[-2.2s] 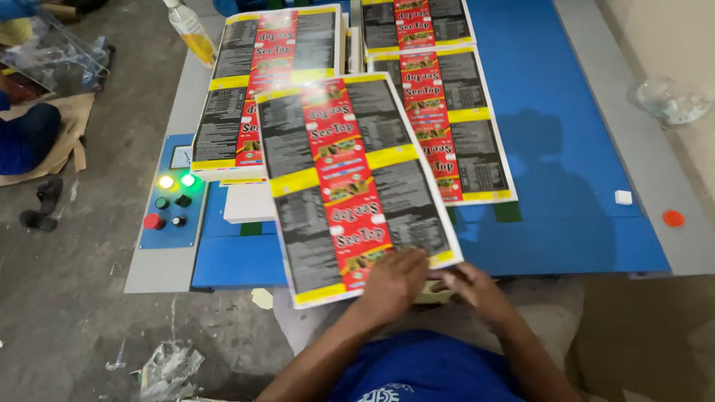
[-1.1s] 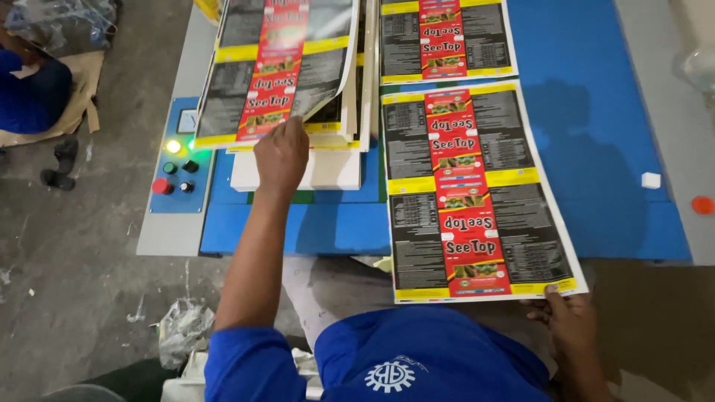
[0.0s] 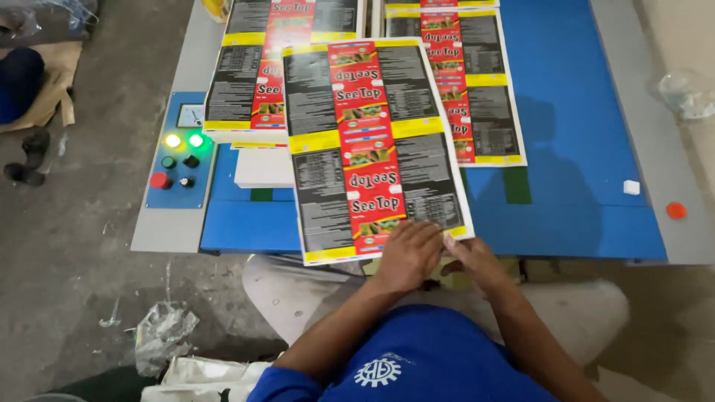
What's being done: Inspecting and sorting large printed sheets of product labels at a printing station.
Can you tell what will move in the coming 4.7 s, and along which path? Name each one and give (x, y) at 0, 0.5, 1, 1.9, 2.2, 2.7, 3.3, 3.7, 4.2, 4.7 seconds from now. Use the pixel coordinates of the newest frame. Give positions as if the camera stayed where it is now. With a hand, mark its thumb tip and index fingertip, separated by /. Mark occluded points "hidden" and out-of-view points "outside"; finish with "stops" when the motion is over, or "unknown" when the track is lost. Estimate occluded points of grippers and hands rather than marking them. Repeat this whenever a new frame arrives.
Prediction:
printed SeeTop label sheet: (366, 136) (427, 145) (451, 163) outside outside outside outside outside hidden hidden
printed SeeTop label sheet: (274, 39) (274, 39) (298, 22) outside (389, 63) (448, 124) (449, 136) (446, 94) (464, 4) (464, 4)
printed SeeTop label sheet: hidden hidden hidden (281, 38) (281, 38) (281, 38) (298, 49) (308, 61) (364, 106) (442, 126)
left hand: (440, 250)/(440, 235) (345, 145)/(342, 135) (312, 141)/(312, 141) (357, 181)/(355, 175) (429, 232)/(429, 217) (334, 169)/(311, 137) (314, 153)/(314, 154) (331, 168)/(329, 165) (429, 236)/(431, 219) (335, 160)/(319, 131)
right hand: (448, 243)/(441, 237) (523, 251)/(520, 244) (526, 277)/(523, 271) (489, 206)/(491, 194) (434, 222)/(426, 216) (520, 250)/(514, 247) (508, 257)/(503, 253) (500, 192)/(495, 190) (433, 233)/(426, 231) (515, 249)/(510, 246)

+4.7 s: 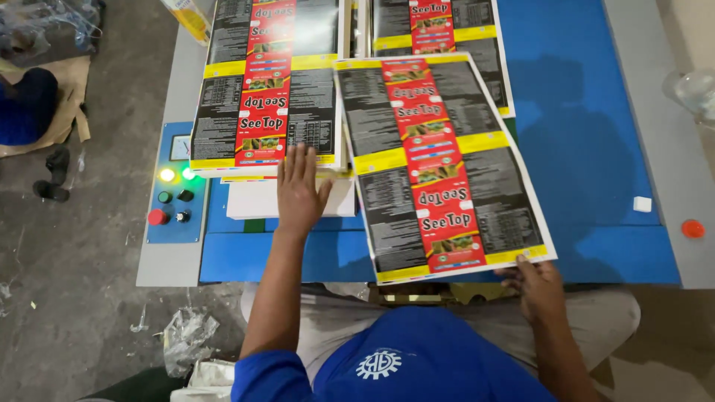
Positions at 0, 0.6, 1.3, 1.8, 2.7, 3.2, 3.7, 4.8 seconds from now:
printed SeeTop label sheet: (431, 153) (445, 167) (418, 85) (418, 85) (418, 85) (418, 85) hidden hidden
printed SeeTop label sheet: (269, 65) (273, 74) (310, 130) (390, 155) (432, 152) (418, 101) stops
printed SeeTop label sheet: hidden hidden (222, 75) (222, 75) (281, 89) (306, 126) (374, 155) (428, 155)
printed SeeTop label sheet: hidden hidden hidden hidden (212, 73) (212, 73) (212, 73) (282, 97)
left hand: (329, 178)/(310, 150) (302, 155)/(299, 164) (391, 232)/(388, 225) (357, 190)/(358, 184) (328, 180)/(327, 179) (379, 218)/(376, 211) (391, 210)/(385, 198) (330, 184)/(327, 190)
right hand: (520, 257)/(516, 254) (527, 273)/(519, 269) (469, 234)/(465, 218) (497, 242)/(490, 238) (516, 249)/(511, 248) (493, 233)/(493, 220) (480, 240)/(473, 237) (516, 238)/(514, 238)

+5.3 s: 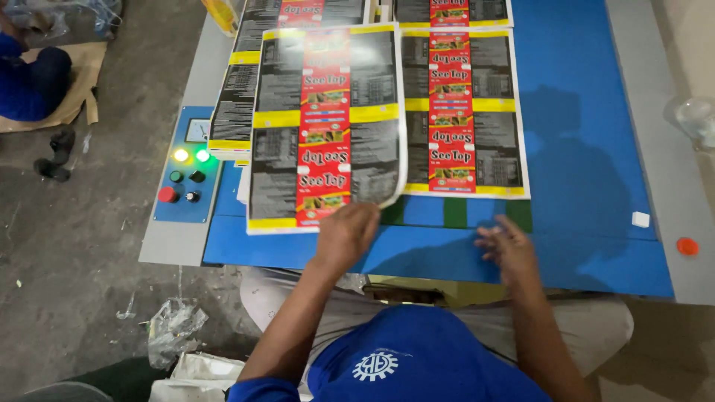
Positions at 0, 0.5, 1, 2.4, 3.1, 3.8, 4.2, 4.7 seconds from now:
printed SeeTop label sheet: (325, 115) (379, 157) (448, 174) (445, 84) (457, 16) (457, 16) (457, 16) hidden
printed SeeTop label sheet: (246, 61) (246, 61) (246, 61) (288, 60) (384, 121) (454, 136) (452, 95) (461, 34)
printed SeeTop label sheet: hidden hidden hidden hidden (288, 60) (288, 60) (290, 66) (368, 125)
left hand: (375, 214)/(373, 209) (434, 252)/(431, 239) (344, 164)/(315, 132) (312, 162)/(313, 166) (427, 234)/(431, 214) (325, 161)/(320, 145) (311, 153)/(309, 153) (427, 245)/(432, 226)
right hand: (501, 228)/(506, 217) (467, 251)/(459, 246) (529, 276)/(521, 274) (499, 154)/(496, 152) (438, 227)/(426, 219) (510, 222)/(504, 221) (504, 168)/(496, 169) (441, 220)/(428, 223)

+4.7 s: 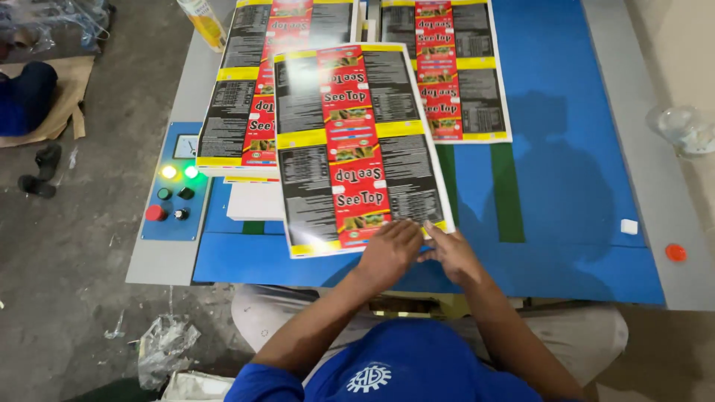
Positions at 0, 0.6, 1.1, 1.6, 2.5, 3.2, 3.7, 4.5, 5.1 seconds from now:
printed SeeTop label sheet: (351, 134) (448, 174) (437, 129) (431, 46) (431, 46) (431, 46) hidden hidden hidden
printed SeeTop label sheet: (266, 74) (266, 74) (278, 75) (313, 130) (445, 175) (424, 114) stops
printed SeeTop label sheet: hidden hidden hidden (232, 84) (232, 84) (281, 78) (363, 148) (448, 181) (436, 129)
printed SeeTop label sheet: hidden hidden hidden hidden hidden hidden (271, 72) (284, 69) (296, 96)
left hand: (414, 250)/(418, 232) (324, 175)/(305, 148) (307, 163)/(309, 158) (374, 220)/(374, 210) (323, 165)/(314, 147) (310, 163)/(312, 155) (431, 257)/(430, 242) (312, 161)/(312, 150) (329, 183)/(326, 185)
right hand: (429, 226)/(417, 229) (527, 269)/(523, 264) (498, 202)/(498, 199) (452, 237)/(448, 224) (528, 282)/(521, 277) (501, 225)/(500, 217) (445, 241)/(436, 241) (531, 283)/(525, 277) (507, 210)/(503, 208)

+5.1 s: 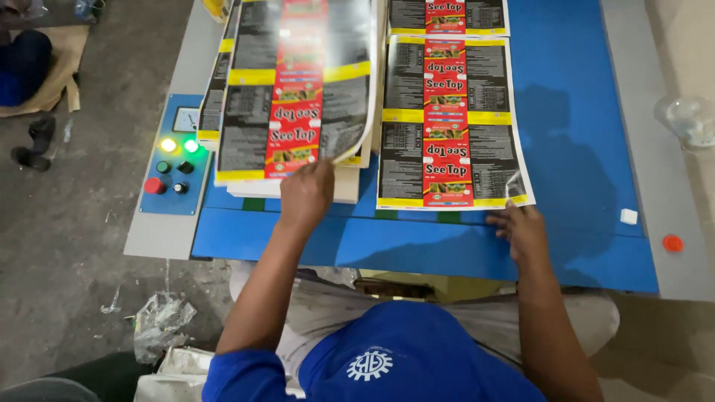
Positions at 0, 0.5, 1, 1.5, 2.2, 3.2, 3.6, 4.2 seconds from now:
printed SeeTop label sheet: (446, 116) (440, 63) (440, 63) (440, 63) (440, 63) hidden hidden hidden
printed SeeTop label sheet: (298, 76) (366, 146) (419, 158) (460, 172) (439, 107) (460, 15) stops
printed SeeTop label sheet: (223, 50) (223, 50) (223, 50) (282, 55) (277, 56) (406, 145) (463, 169) (447, 108)
left hand: (329, 169)/(326, 171) (438, 258)/(437, 244) (318, 160)/(305, 135) (308, 156)/(301, 144) (301, 155)/(299, 156) (366, 188)/(368, 175) (325, 163)/(317, 139) (308, 151)/(308, 151)
right hand: (508, 201)/(504, 199) (442, 251)/(433, 246) (509, 256)/(504, 255) (540, 277)/(535, 272) (492, 184)/(489, 183) (492, 243)/(487, 237) (528, 272)/(522, 268) (501, 195)/(496, 194)

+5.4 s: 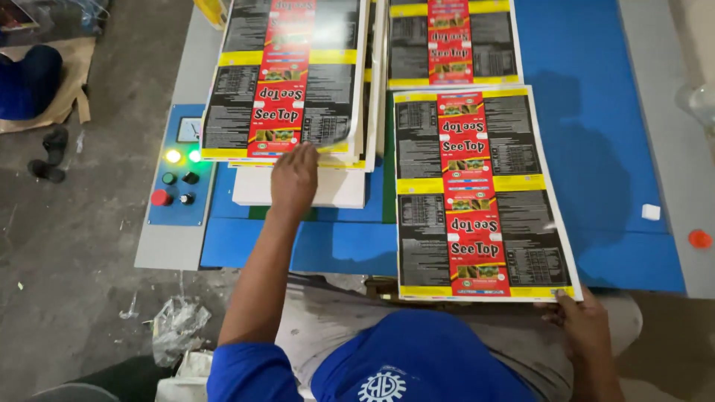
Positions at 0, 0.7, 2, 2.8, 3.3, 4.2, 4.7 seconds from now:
printed SeeTop label sheet: (467, 184) (440, 116) (428, 9) (428, 9) (428, 9) hidden hidden
printed SeeTop label sheet: (284, 58) (293, 109) (465, 193) (439, 114) (443, 62) stops
printed SeeTop label sheet: hidden (216, 58) (274, 69) (294, 109) (361, 152) (451, 177) (446, 119)
printed SeeTop label sheet: hidden hidden hidden (220, 64) (220, 64) (290, 80) (303, 100)
left hand: (314, 158)/(311, 146) (345, 203)/(342, 197) (311, 163)/(312, 154) (326, 202)/(325, 195) (423, 264)/(425, 245) (315, 167)/(316, 163) (332, 198)/(332, 189)
right hand: (560, 292)/(556, 278) (516, 210)/(522, 196) (573, 299)/(570, 291) (503, 200)/(499, 194) (437, 248)/(430, 238) (513, 280)/(508, 277) (495, 214)/(491, 208)

